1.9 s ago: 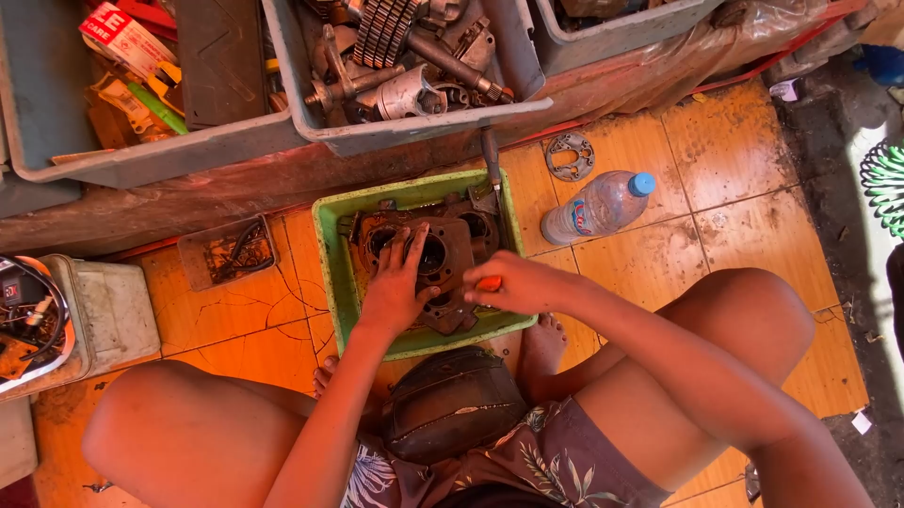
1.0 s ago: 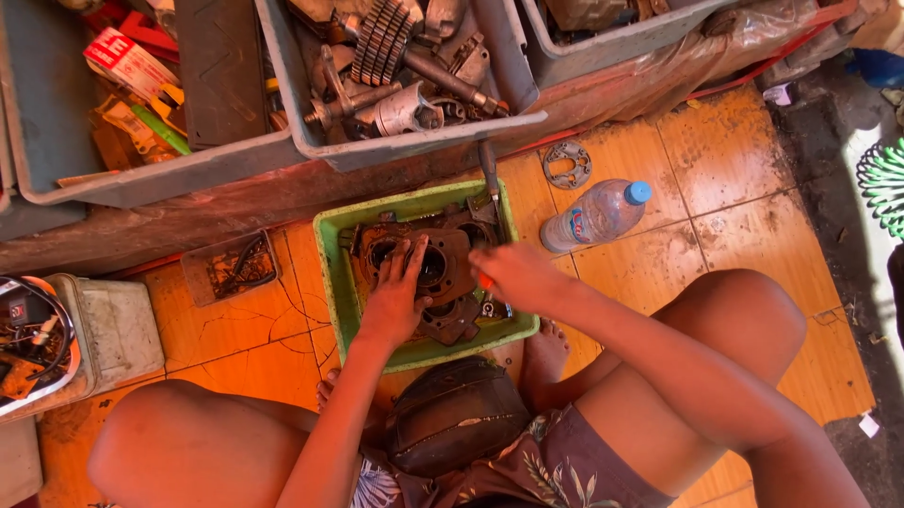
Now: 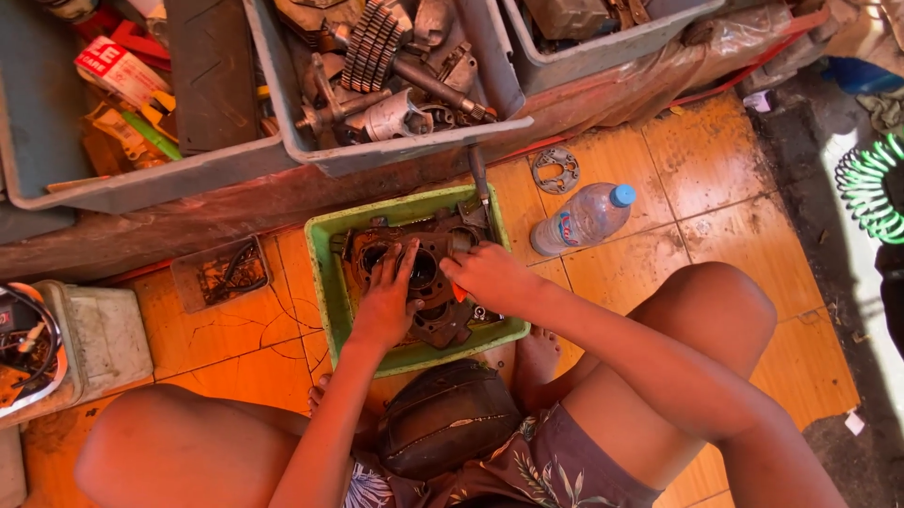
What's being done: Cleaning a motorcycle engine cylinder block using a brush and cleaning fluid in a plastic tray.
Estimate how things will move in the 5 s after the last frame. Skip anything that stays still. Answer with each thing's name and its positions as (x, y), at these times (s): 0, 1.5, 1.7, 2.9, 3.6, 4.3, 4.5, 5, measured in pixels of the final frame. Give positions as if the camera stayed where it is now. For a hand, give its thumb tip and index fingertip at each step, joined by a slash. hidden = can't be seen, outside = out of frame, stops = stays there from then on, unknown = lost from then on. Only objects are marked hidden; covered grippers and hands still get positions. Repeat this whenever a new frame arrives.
orange-handled paintbrush: (458, 278) (477, 274) (464, 253) (407, 292) (388, 279) (389, 281) (387, 279) (381, 280)
clear plastic bottle with blue cap: (583, 219) (583, 219) (583, 219) (583, 219) (538, 207) (602, 223) (606, 224) (582, 241)
left hand: (421, 301)/(413, 241) (417, 296)/(410, 245) (429, 286)/(408, 236) (417, 284)/(406, 271) (394, 270)/(382, 262) (393, 274)/(384, 260) (389, 273)/(381, 260) (385, 270)/(373, 260)
right hand: (466, 285)/(451, 265) (468, 280)/(460, 271) (461, 275)/(457, 250) (563, 233)/(636, 215) (528, 234)/(527, 177) (515, 244)/(486, 214) (515, 254)/(498, 239) (493, 260)/(480, 246)

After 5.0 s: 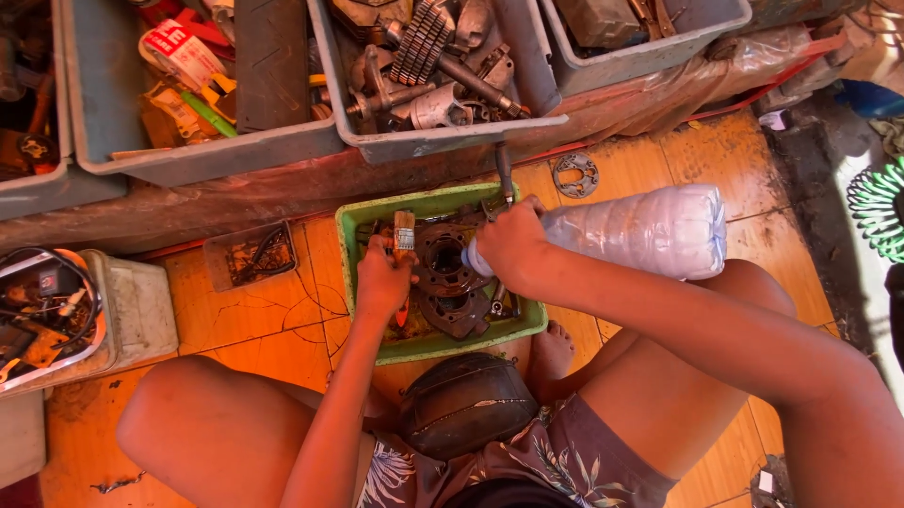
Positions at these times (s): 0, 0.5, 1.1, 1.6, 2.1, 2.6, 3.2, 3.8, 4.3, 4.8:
orange-handled paintbrush: (403, 265) (398, 268) (400, 258) (399, 258) (396, 254) (407, 257) (458, 242) (515, 190) (499, 255) (497, 228)
clear plastic bottle with blue cap: (607, 237) (568, 203) (636, 206) (643, 243) (585, 215) (577, 209) (573, 197) stops
left hand: (408, 255)/(396, 246) (406, 254)/(389, 249) (400, 260)/(393, 250) (400, 258)/(392, 248) (399, 253)/(387, 245) (411, 244)/(396, 242) (453, 234)/(449, 237) (481, 238)/(483, 247) (439, 252)/(418, 238) (440, 281)/(424, 229)
right hand: (518, 252)/(504, 237) (479, 258)/(462, 238) (523, 242)/(523, 230) (544, 242)/(527, 217) (558, 231)/(558, 174) (563, 226)/(598, 206) (466, 270)/(470, 239) (509, 187)/(503, 185) (497, 257)/(491, 259) (490, 233)/(484, 233)

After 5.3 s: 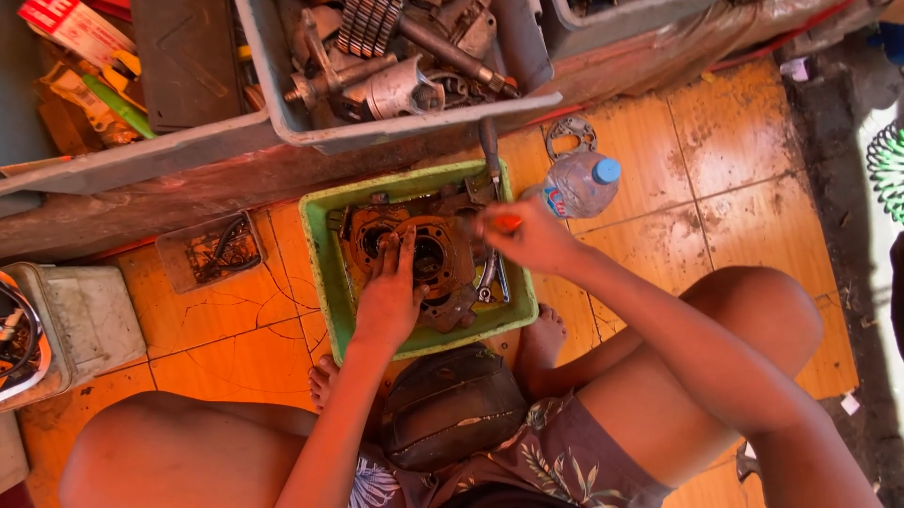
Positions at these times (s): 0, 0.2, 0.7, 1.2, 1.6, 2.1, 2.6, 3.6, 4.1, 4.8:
orange-handled paintbrush: (492, 223) (490, 240) (488, 238) (484, 246) (493, 229) (483, 260) (480, 242) (466, 202) (470, 196) (476, 234)
right hand: (481, 234)/(474, 235) (483, 247)/(478, 246) (482, 245)/(473, 240) (479, 252)/(472, 257) (485, 241)/(479, 234) (478, 266)/(475, 275) (474, 250)/(465, 249) (457, 197)/(454, 200) (456, 195)/(462, 202) (469, 240)/(462, 230)

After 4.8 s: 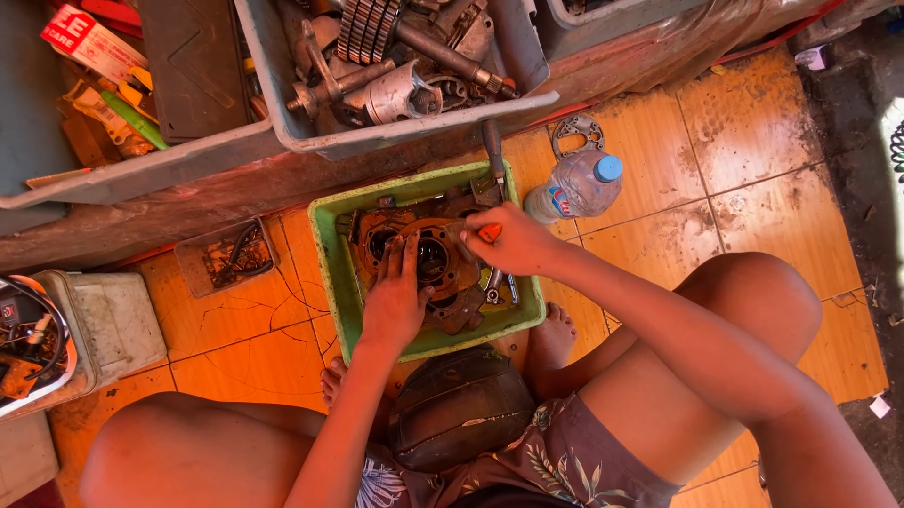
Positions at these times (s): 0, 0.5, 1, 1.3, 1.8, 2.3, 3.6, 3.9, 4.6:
orange-handled paintbrush: (477, 233) (484, 221) (463, 209) (461, 215) (470, 230) (480, 256) (478, 283) (474, 273) (472, 300)
right hand: (470, 239)/(464, 230) (472, 217)/(472, 214) (449, 206)/(455, 202) (447, 216)/(450, 208) (460, 233)/(459, 225) (466, 258)/(469, 256) (477, 285)/(479, 290) (475, 269)/(475, 277) (459, 303)/(465, 306)

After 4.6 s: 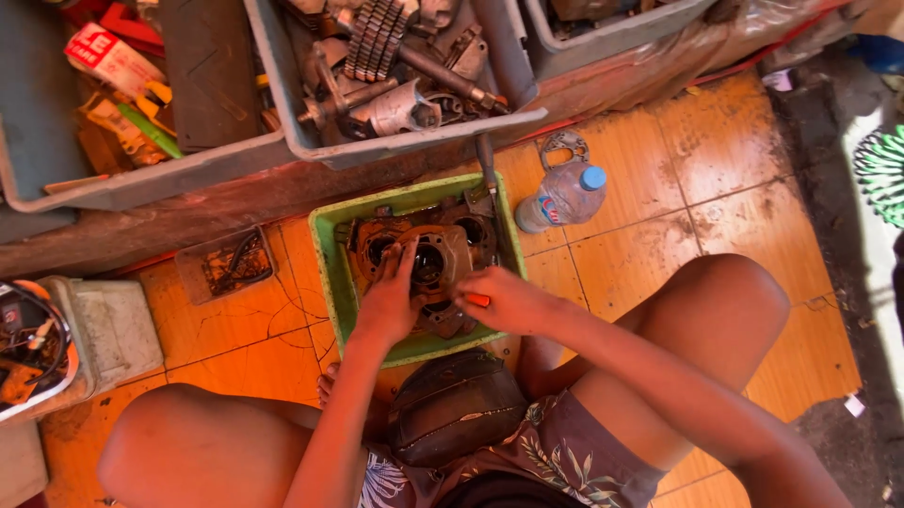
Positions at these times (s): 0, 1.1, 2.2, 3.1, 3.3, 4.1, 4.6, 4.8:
orange-handled paintbrush: (469, 298) (494, 311) (441, 332) (437, 335) (443, 335) (463, 323) (456, 334) (467, 328)
left hand: (423, 297)/(412, 237) (409, 287)/(429, 278) (412, 267)/(417, 247) stops
right hand: (457, 300)/(462, 304) (487, 293)/(477, 289) (439, 335)/(431, 315) (423, 335)/(423, 318) (428, 328)/(426, 315) (444, 323)/(452, 312) (443, 334)/(442, 328) (453, 323)/(450, 319)

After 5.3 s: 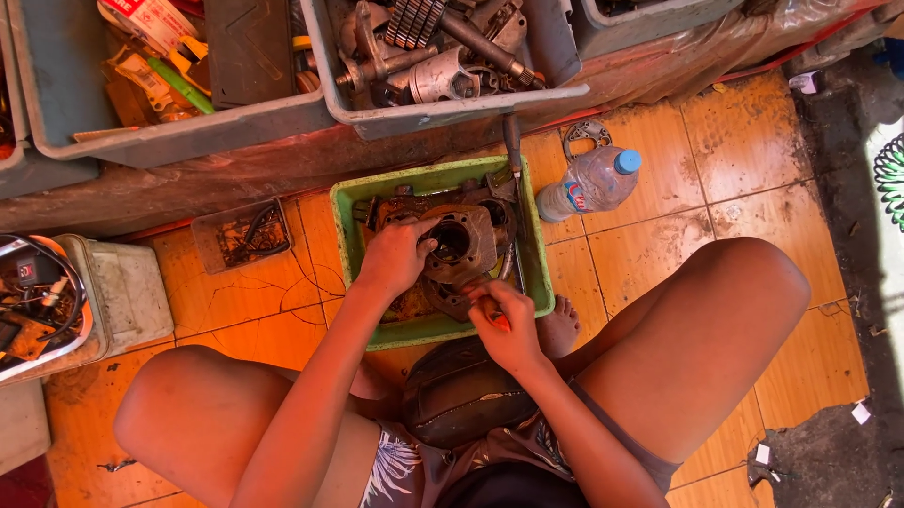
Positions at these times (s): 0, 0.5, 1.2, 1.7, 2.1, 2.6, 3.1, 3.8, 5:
orange-handled paintbrush: (489, 306) (496, 302) (414, 246) (398, 230) (394, 229) (409, 221) (407, 227) (418, 202) (459, 195)
left hand: (432, 244)/(437, 222) (432, 241)/(437, 221) (470, 296)/(469, 276) (477, 317)/(478, 275) (480, 297)/(483, 278) (467, 279)/(465, 242) (465, 284)/(466, 247) (461, 291)/(467, 245) (461, 291)/(466, 247)
right hand: (475, 304)/(469, 298) (479, 296)/(472, 288) (406, 265)/(427, 264) (400, 235)/(404, 235) (387, 243)/(409, 248) (402, 231)/(409, 232) (399, 239)/(403, 239) (419, 204)/(428, 201) (470, 210)/(483, 201)

